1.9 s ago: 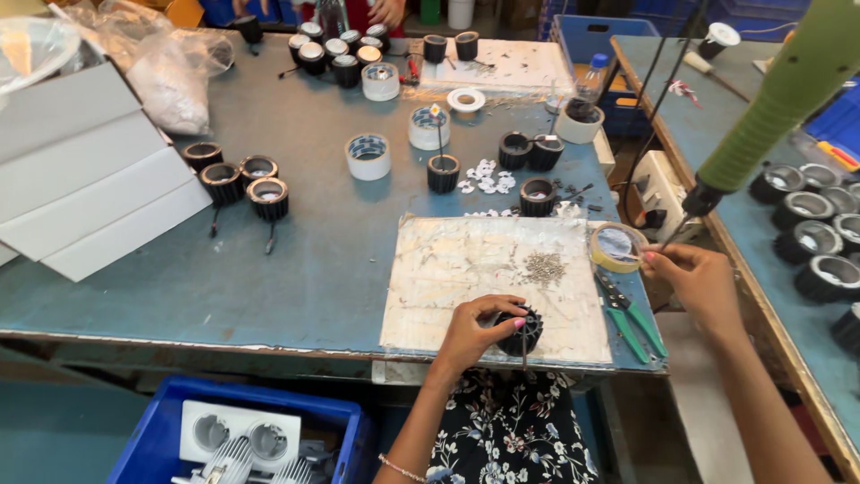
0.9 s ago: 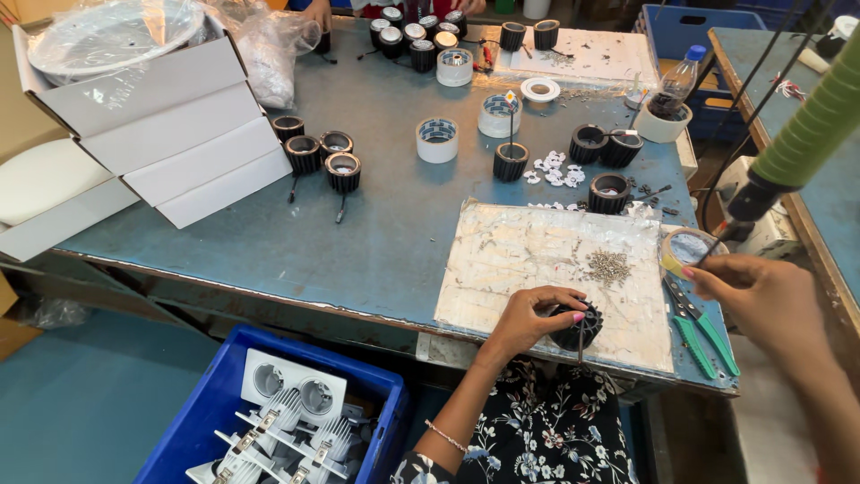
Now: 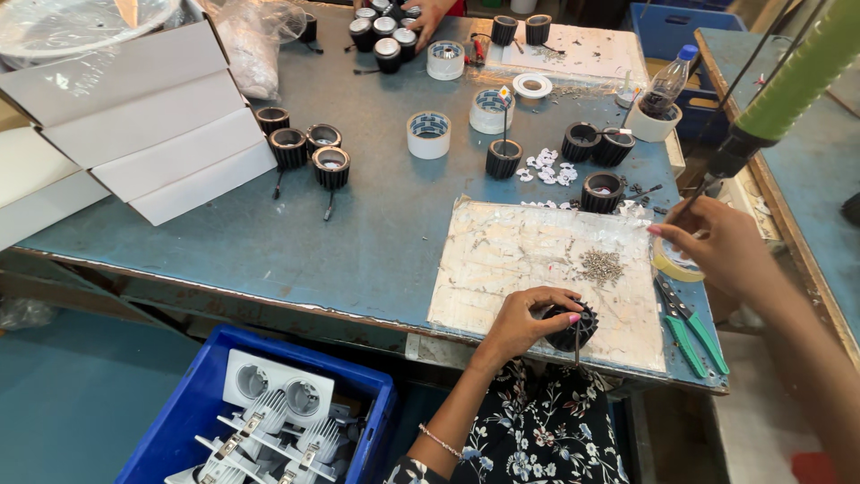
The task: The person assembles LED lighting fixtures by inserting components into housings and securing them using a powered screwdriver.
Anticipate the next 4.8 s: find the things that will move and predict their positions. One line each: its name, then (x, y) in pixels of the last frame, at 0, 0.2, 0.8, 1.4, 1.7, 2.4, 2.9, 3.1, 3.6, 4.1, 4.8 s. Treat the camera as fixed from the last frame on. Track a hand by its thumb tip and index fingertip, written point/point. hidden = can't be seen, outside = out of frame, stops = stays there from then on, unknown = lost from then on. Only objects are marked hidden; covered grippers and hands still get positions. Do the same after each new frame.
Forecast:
green powered screwdriver: (786, 91) (811, 113) (780, 196) (725, 203) (708, 198) (700, 193) (699, 169) (700, 168) (728, 195) (778, 294) (767, 274)
left hand: (574, 320)/(577, 310) (573, 319)/(576, 310) (573, 317)/(576, 308) (575, 316)/(578, 309) (573, 316)/(576, 309) (572, 331)/(580, 311) (577, 346)/(581, 310) (577, 346)/(581, 311) (578, 347)/(580, 312) (480, 288)/(485, 274) (513, 300)/(511, 296)
right hand: (653, 238)/(672, 229) (780, 167)/(800, 107) (824, 143)/(790, 129) (770, 182)/(733, 158) (762, 174)/(720, 157) (720, 173)/(717, 157) (690, 163)/(713, 130) (692, 165)/(711, 135) (777, 161)/(750, 154) (827, 231)/(789, 227) (816, 235)/(787, 248)

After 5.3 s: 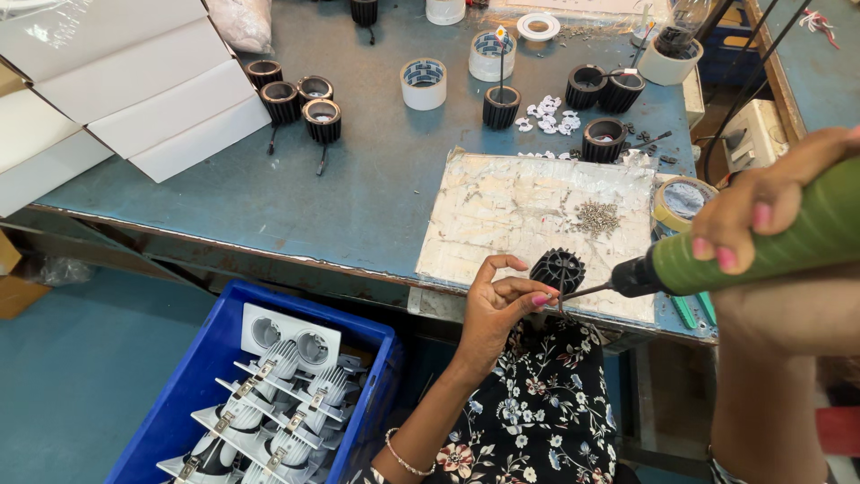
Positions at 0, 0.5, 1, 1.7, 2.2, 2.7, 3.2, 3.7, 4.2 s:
green powered screwdriver: (766, 242) (751, 235) (751, 230) (716, 241) (706, 244) (727, 195) (747, 141) (729, 141) (720, 133)
left hand: (541, 292)/(524, 267) (541, 296)/(527, 274) (542, 299)/(520, 271) (552, 306)/(531, 279) (553, 308)/(531, 282) (553, 282)/(534, 255) (573, 298)/(565, 258) (572, 296)/(569, 267) (574, 297)/(570, 269)
right hand: outside/(805, 212) outside/(794, 156) outside/(795, 173) (794, 229)/(736, 209) (741, 229)/(724, 243) (748, 190)/(706, 202) (841, 151)/(731, 129) (823, 152)/(717, 131) (800, 141)/(702, 128)

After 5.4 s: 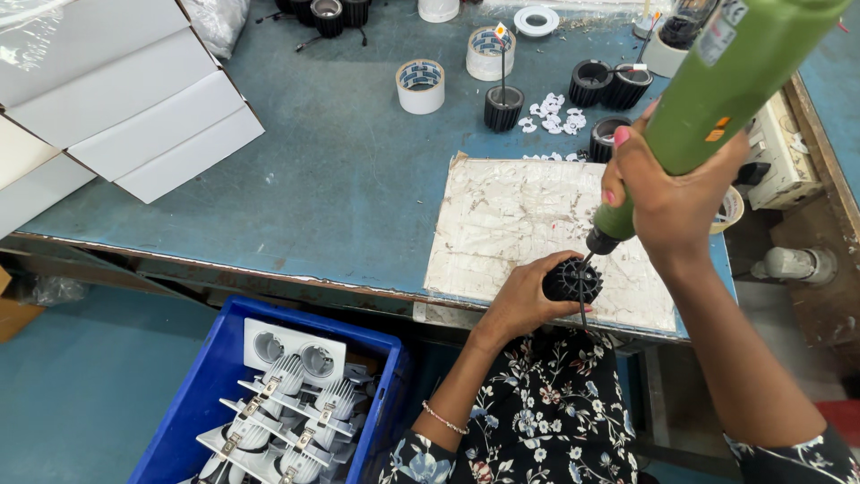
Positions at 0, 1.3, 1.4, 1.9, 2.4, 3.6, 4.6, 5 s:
green powered screwdriver: (699, 110) (761, 120) (759, 121) (755, 120) (748, 122) (711, 121) (668, 114) (765, 97)
right hand: (621, 131)/(648, 129) (674, 127)/(713, 115) (673, 129)/(713, 115) (675, 131)/(702, 117) (659, 156)/(683, 131) (650, 143)/(667, 129) (619, 132)/(634, 142) (691, 88)/(730, 70)

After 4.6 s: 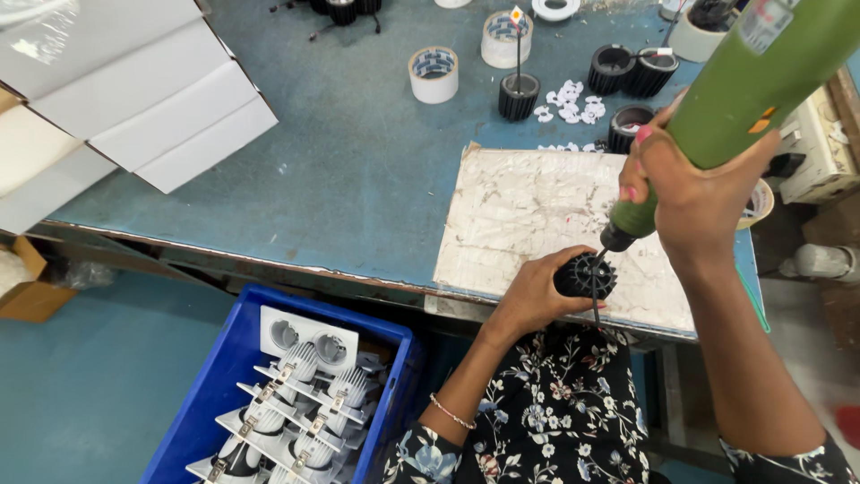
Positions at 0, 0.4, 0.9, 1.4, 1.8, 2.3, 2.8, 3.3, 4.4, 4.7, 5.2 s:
green powered screwdriver: (712, 114) (826, 96) outside outside stops
black finned lamp housing: (586, 277) (585, 294) (430, 108) (377, 77) (367, 90) (369, 70) (361, 72) (393, 83) stops
black finned lamp housing with wired LED chip: (517, 97) (517, 97) (517, 97) (517, 97) (517, 97) (517, 97) (517, 97) (518, 102) (639, 303) (683, 328) (640, 312)
left hand: (599, 309)/(590, 252) (595, 307)/(586, 253) (414, 106)/(436, 99) (355, 66)/(375, 70) (353, 85)/(364, 94) (361, 59)/(348, 86) (355, 67)/(338, 87) (519, 110)/(482, 78) (622, 302)/(621, 270) (645, 312)/(662, 292) (606, 292)/(619, 268)
right hand: (645, 128)/(661, 140) (726, 82)/(770, 62) (790, 192)/(831, 172) (612, 268)/(627, 258) (611, 271)/(624, 261) (605, 273)/(614, 267) (602, 271)/(607, 268) (602, 272)/(606, 269) (637, 329)/(634, 312) (674, 365)/(679, 350) (672, 360)/(680, 353)

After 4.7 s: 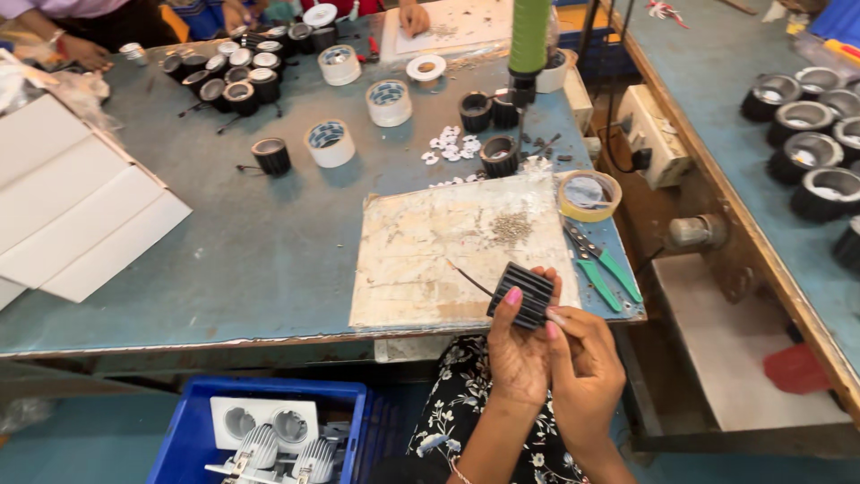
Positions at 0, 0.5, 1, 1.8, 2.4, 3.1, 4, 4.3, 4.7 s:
black finned lamp housing with wired LED chip: (523, 296) (481, 289) (508, 303) (531, 323) (490, 282) (479, 285) stops
left hand: (514, 293)/(530, 273) (473, 284)/(486, 262) (550, 319)/(495, 281) (567, 350)/(513, 290) (519, 304)/(486, 257) (484, 279)/(493, 271) (482, 275)/(481, 258) (484, 275)/(480, 268) (492, 285)/(482, 272)
right hand: (547, 332)/(548, 318) (548, 328)/(552, 320) (541, 350)/(538, 323) (552, 324)/(551, 308) (506, 263)/(507, 257) (496, 269)/(494, 255) (498, 269)/(495, 256) (497, 275)/(495, 263) (499, 268)/(496, 266)

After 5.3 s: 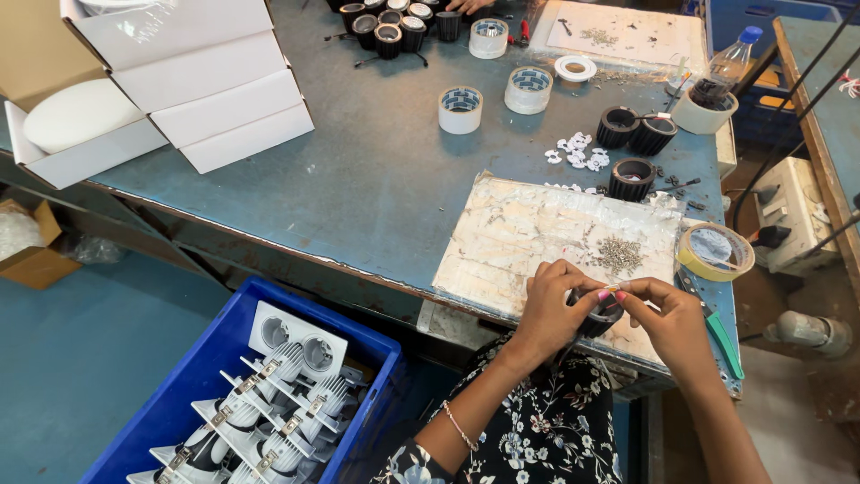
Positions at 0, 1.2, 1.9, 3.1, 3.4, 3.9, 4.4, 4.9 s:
right hand: (621, 299)/(617, 294) (588, 327)/(599, 283) (586, 325)/(598, 284) (583, 322)/(595, 283) (583, 323)/(597, 283) (582, 322)/(595, 284) (588, 321)/(597, 282) (607, 302)/(607, 290)

